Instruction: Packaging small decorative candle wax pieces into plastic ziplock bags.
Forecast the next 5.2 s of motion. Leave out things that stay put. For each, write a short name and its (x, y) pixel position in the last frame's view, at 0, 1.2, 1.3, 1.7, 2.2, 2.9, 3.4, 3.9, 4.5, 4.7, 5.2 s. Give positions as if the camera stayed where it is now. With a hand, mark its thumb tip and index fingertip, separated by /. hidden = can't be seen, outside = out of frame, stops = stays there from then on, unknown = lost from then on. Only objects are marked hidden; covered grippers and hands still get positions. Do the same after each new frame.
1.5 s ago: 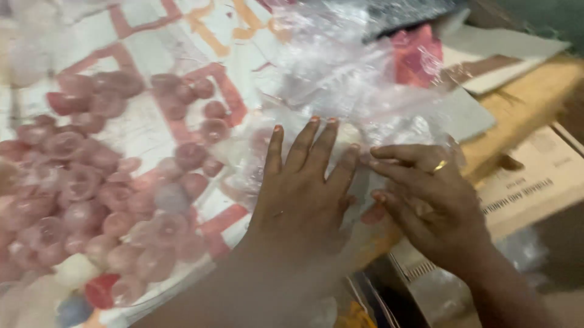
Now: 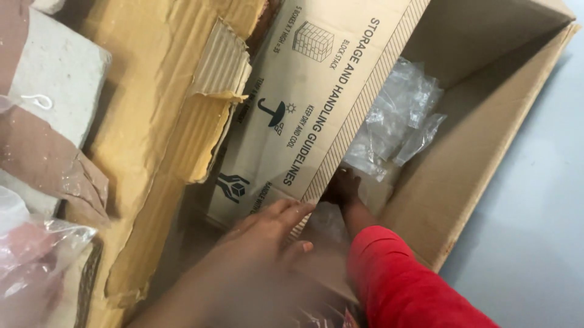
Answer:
bunch of empty clear plastic bags: (328, 223) outside outside outside outside outside outside outside outside stops
left hand: (306, 249)/(309, 203) outside unknown

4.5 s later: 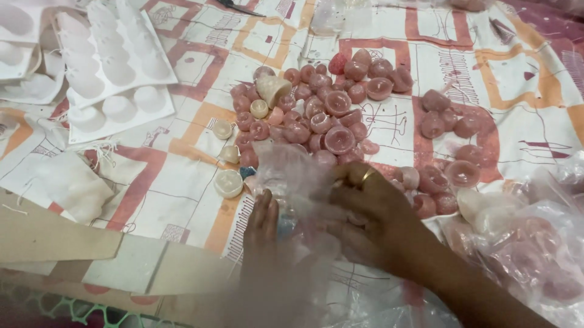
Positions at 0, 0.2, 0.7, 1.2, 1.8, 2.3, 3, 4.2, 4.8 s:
clear ziplock bag: (292, 219) (280, 250) (291, 250) (262, 253) (286, 253) (290, 232) (249, 180) (347, 164) (341, 169)
red dome-shaped wax piece: (307, 229) (307, 229) (307, 229) (307, 229) (307, 229) (307, 229) (307, 229) (414, 147) (350, 172)
left hand: (308, 243)/(273, 203) (283, 228)/(252, 195) (273, 235)/(248, 192) (216, 239)/(205, 194) (292, 194)/(296, 167) (308, 185)/(322, 164) (220, 132)/(221, 111) (291, 175)/(309, 144) (288, 188)/(311, 150)
right hand: (319, 228)/(317, 199) (310, 261)/(293, 248) (344, 212)/(341, 186) (349, 224)/(345, 213) (349, 212)/(345, 195) (335, 224)/(328, 202) (332, 229)/(325, 213) (421, 165)/(431, 153) (357, 208)/(352, 166)

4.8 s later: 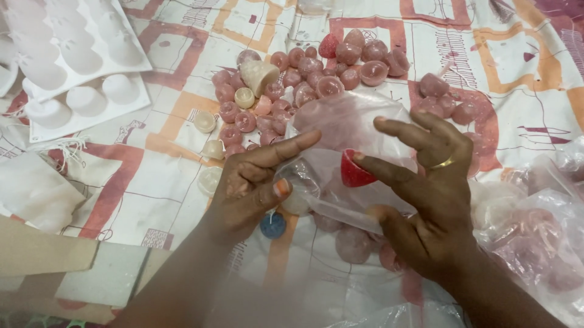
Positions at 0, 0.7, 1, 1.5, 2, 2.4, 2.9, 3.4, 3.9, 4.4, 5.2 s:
clear ziplock bag: (347, 164) (356, 150) (348, 163) (301, 230) (320, 236) (330, 241) (324, 228) (319, 218) (292, 205) (308, 188) (310, 190)
red dome-shaped wax piece: (358, 169) (372, 160) (341, 189) hidden hidden hidden hidden hidden (288, 231) (297, 226) (302, 228)
pink dome-shaped wax piece: hidden hidden hidden hidden hidden (388, 147) (372, 172) hidden hidden hidden hidden
left hand: (288, 186)/(312, 141) (247, 158)/(261, 87) (291, 170)/(300, 115) (270, 207)/(267, 191) (307, 199)/(310, 175) (298, 209)/(319, 204) (298, 178)/(313, 176) (274, 165)/(296, 167) (219, 150)/(248, 146) (271, 139)/(276, 143) (264, 138)/(271, 124)
right hand: (366, 209)/(359, 161) (413, 161)/(398, 152) (402, 186)/(392, 184) (388, 182)/(358, 198) (373, 196)/(364, 174) (388, 170)/(388, 138) (385, 187)/(395, 146) (388, 203)/(355, 193) (374, 178)/(368, 167) (358, 181)/(357, 178) (355, 196)/(356, 188)

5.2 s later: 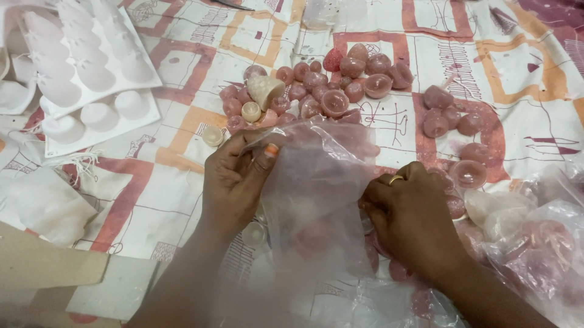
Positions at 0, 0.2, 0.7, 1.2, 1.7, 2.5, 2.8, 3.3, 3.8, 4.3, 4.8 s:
clear ziplock bag: (318, 200) (320, 200) (325, 218) (318, 211) (318, 215) (331, 197) (336, 189) (344, 180) (336, 177) (336, 177) (334, 172)
red dome-shaped wax piece: (310, 239) (309, 241) hidden hidden hidden hidden (326, 239) (331, 231) (322, 227) (329, 230) (332, 229)
left hand: (271, 151)/(278, 136) (273, 153)/(280, 141) (300, 196)/(305, 187) (276, 175)/(283, 167) (289, 182)/(296, 174) (272, 152)/(281, 138) (310, 196)/(303, 147) (302, 174)/(310, 176) (296, 170)/(302, 156) (299, 166)/(275, 95) (288, 162)/(301, 148)
right hand: (362, 206)/(363, 198) (358, 205)/(363, 196) (373, 196)/(379, 167) (374, 204)/(371, 192) (371, 187)/(379, 163) (363, 221)/(361, 224) (387, 187)/(382, 201) (388, 191)/(412, 191) (374, 196)/(375, 170) (370, 194)/(372, 167) (368, 191)/(370, 161)

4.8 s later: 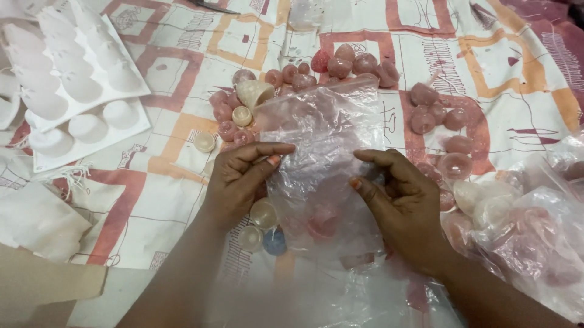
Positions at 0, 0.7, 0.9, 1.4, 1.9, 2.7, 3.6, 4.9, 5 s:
clear ziplock bag: (321, 169) (320, 172) (323, 180) (324, 198) (337, 204) (355, 193) (378, 186) hidden hidden
red dome-shaped wax piece: (321, 224) (320, 225) (321, 228) (314, 229) (321, 225) (327, 213) (341, 214) hidden hidden
left hand: (276, 161)/(289, 146) (275, 179)/(281, 152) (292, 204)/(296, 155) (284, 196)/(289, 165) (286, 189)/(291, 161) (290, 169)/(298, 171) (330, 212)/(318, 147) (339, 260)/(344, 220) (345, 263)/(349, 222)
right hand: (355, 185)/(355, 157) (361, 195)/(365, 151) (363, 196)/(365, 148) (359, 199)/(354, 186) (368, 192)/(369, 188) (371, 189)/(376, 177) (368, 198)/(369, 193) unknown

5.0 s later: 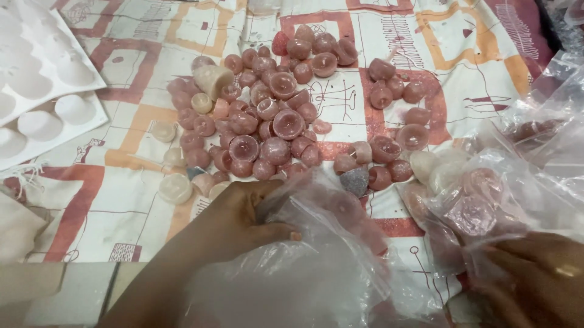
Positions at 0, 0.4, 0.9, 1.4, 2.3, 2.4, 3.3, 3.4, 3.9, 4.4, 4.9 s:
bunch of empty clear plastic bags: (301, 269) (291, 275) (289, 298) (292, 274) (329, 267) (329, 267) hidden hidden hidden hidden hidden
clear ziplock bag: hidden (300, 260) (284, 293) (287, 266) (280, 248) (284, 248) (281, 251) (278, 250) (277, 254) stops
left hand: (294, 237)/(299, 199) (300, 237)/(304, 196) (266, 288)/(271, 272) (348, 166)/(351, 163) (307, 157)/(311, 156) (303, 165)/(307, 157) (284, 206)/(282, 183) (282, 207)/(284, 181) (280, 223)/(288, 206) (246, 228)/(245, 211) (221, 189)/(223, 177)

